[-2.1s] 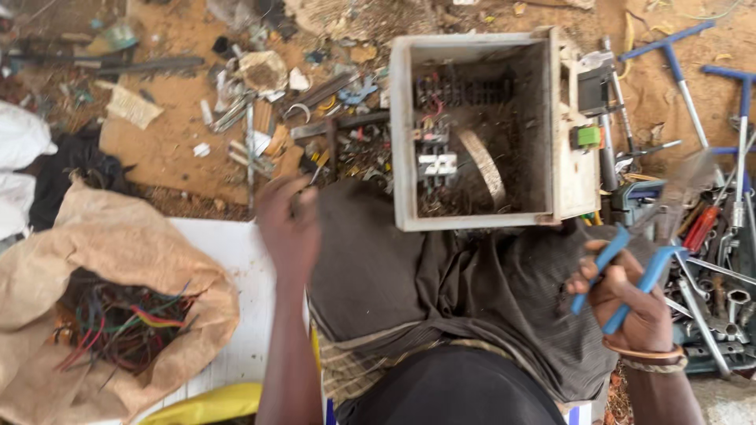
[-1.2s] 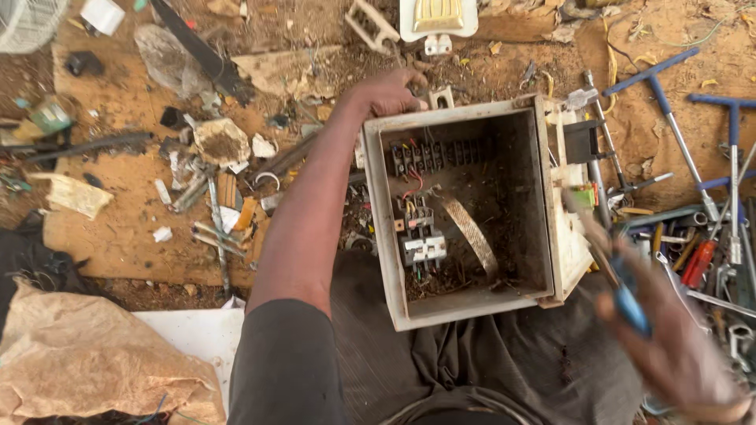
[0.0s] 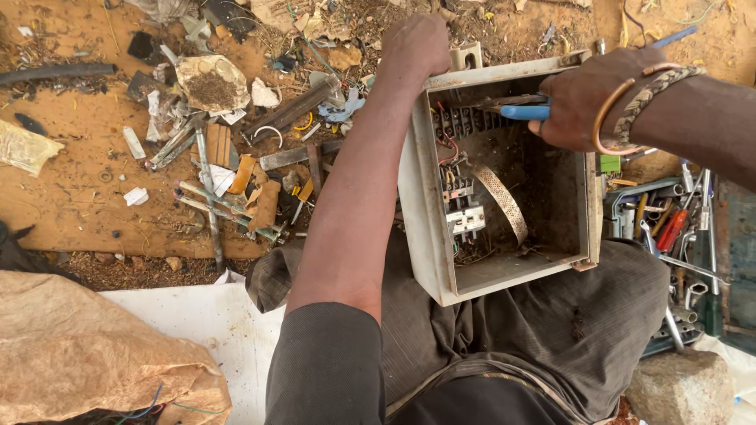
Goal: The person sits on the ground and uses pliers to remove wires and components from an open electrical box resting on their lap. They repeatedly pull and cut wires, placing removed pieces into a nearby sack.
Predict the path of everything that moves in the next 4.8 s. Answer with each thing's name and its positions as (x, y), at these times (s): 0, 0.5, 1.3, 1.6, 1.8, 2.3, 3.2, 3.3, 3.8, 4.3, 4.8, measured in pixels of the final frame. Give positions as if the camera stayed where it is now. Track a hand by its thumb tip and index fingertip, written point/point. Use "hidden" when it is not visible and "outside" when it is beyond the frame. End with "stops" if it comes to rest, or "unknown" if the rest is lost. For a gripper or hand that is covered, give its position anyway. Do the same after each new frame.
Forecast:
grey metal electrical box: (502, 179) (505, 180) (497, 179) (497, 179) (497, 179) (497, 179) (497, 179) (497, 179) (504, 178) (508, 176) (519, 177)
blue-handled cutting pliers: (514, 107) (510, 108) (545, 118) (578, 131) hidden hidden (516, 153) (517, 137) (542, 114) (536, 106) (512, 96)
left hand: (427, 53)/(430, 51) (428, 52)/(434, 49) (490, 119)/(529, 80) (571, 135)/(605, 57) (588, 129)/(599, 87) (590, 125)/(595, 76) (485, 166)/(529, 111) (498, 158)/(528, 110) (451, 103)/(452, 71) (515, 127)/(466, 83) (504, 117)/(486, 86)
right hand: (539, 127)/(574, 118) (524, 130)/(561, 127) (573, 149)/(598, 99) (594, 148)/(627, 127) (589, 146)/(622, 112) (591, 123)/(630, 124) (525, 206)/(580, 117) (556, 170)/(576, 90) (572, 165)/(507, 92) (572, 137)/(503, 113) (507, 106)/(487, 115)

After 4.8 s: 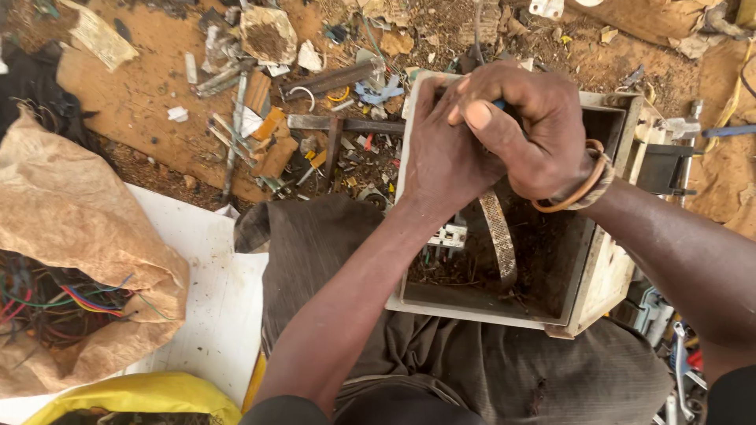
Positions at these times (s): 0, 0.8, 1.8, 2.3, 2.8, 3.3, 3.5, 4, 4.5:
blue-handled cutting pliers: (499, 109) (516, 126) (538, 140) (524, 163) (542, 160) (540, 162) (559, 158) (566, 168) (579, 146)
left hand: (513, 139)/(499, 100) (510, 140)/(503, 97) (447, 104)/(458, 64) (462, 101)/(460, 60) (427, 90)/(434, 77) (425, 97)/(433, 79) (424, 98)/(431, 81) (424, 102)/(429, 84) (416, 108)/(428, 97)
right hand: (484, 115)/(472, 124) (484, 110)/(474, 121) (587, 173)/(623, 173) (530, 205)/(549, 168) (538, 209)/(608, 200) (530, 190)/(585, 206) (557, 195)/(599, 213) (585, 209)/(633, 225) (635, 171)/(682, 173)

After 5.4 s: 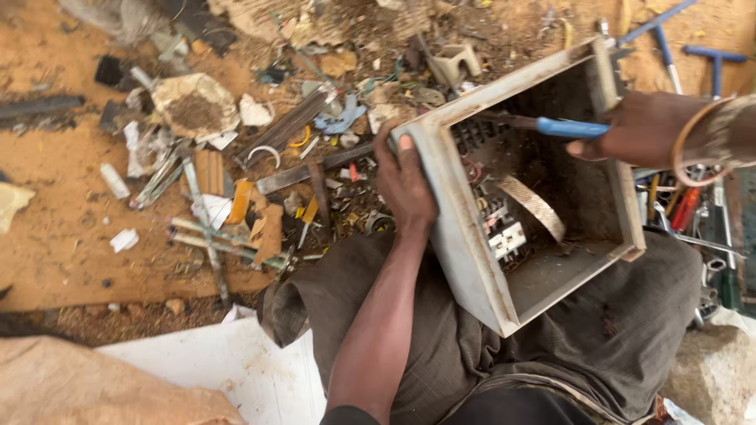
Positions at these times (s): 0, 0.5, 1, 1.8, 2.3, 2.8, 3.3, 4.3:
grey metal electrical box: (520, 183) (523, 178) (519, 175) (528, 177) (522, 173) (531, 166) (503, 157) (483, 157)
blue-handled cutting pliers: (541, 125) (541, 129) (545, 143) (555, 115) (630, 211) (746, 90) (632, 119) (632, 119)
left hand: (401, 140)/(392, 123) (403, 139)/(397, 119) (403, 133)/(393, 119) (404, 131)/(400, 113) (399, 130)/(386, 113) (483, 193)/(419, 155) (441, 190)/(395, 148) (416, 191)/(377, 161)
right hand: (583, 155)/(620, 151) (584, 152)/(624, 152) (603, 170)/(625, 153) (620, 132)/(613, 119) (671, 224)/(656, 215) outside (624, 218)/(620, 208) (675, 209)/(655, 177)

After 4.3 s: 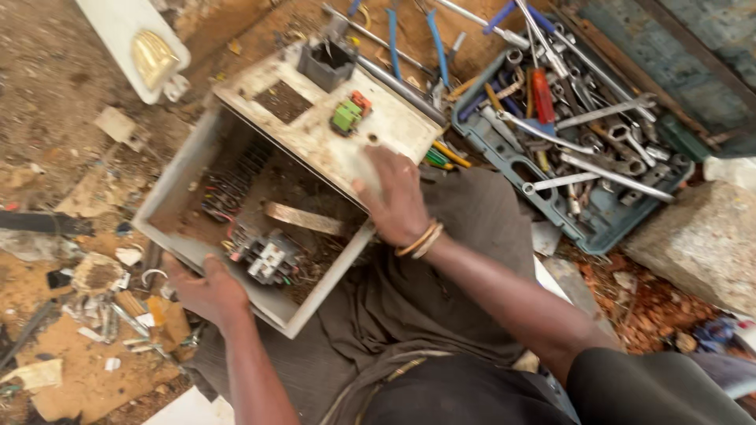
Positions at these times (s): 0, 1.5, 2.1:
grey metal electrical box: (286, 189) (221, 138) (226, 151)
left hand: (210, 262)/(164, 262) (141, 212)/(117, 204) (379, 288)/(368, 276)
right hand: (366, 177)/(371, 144) (527, 242)/(539, 202) (525, 241)/(539, 197)

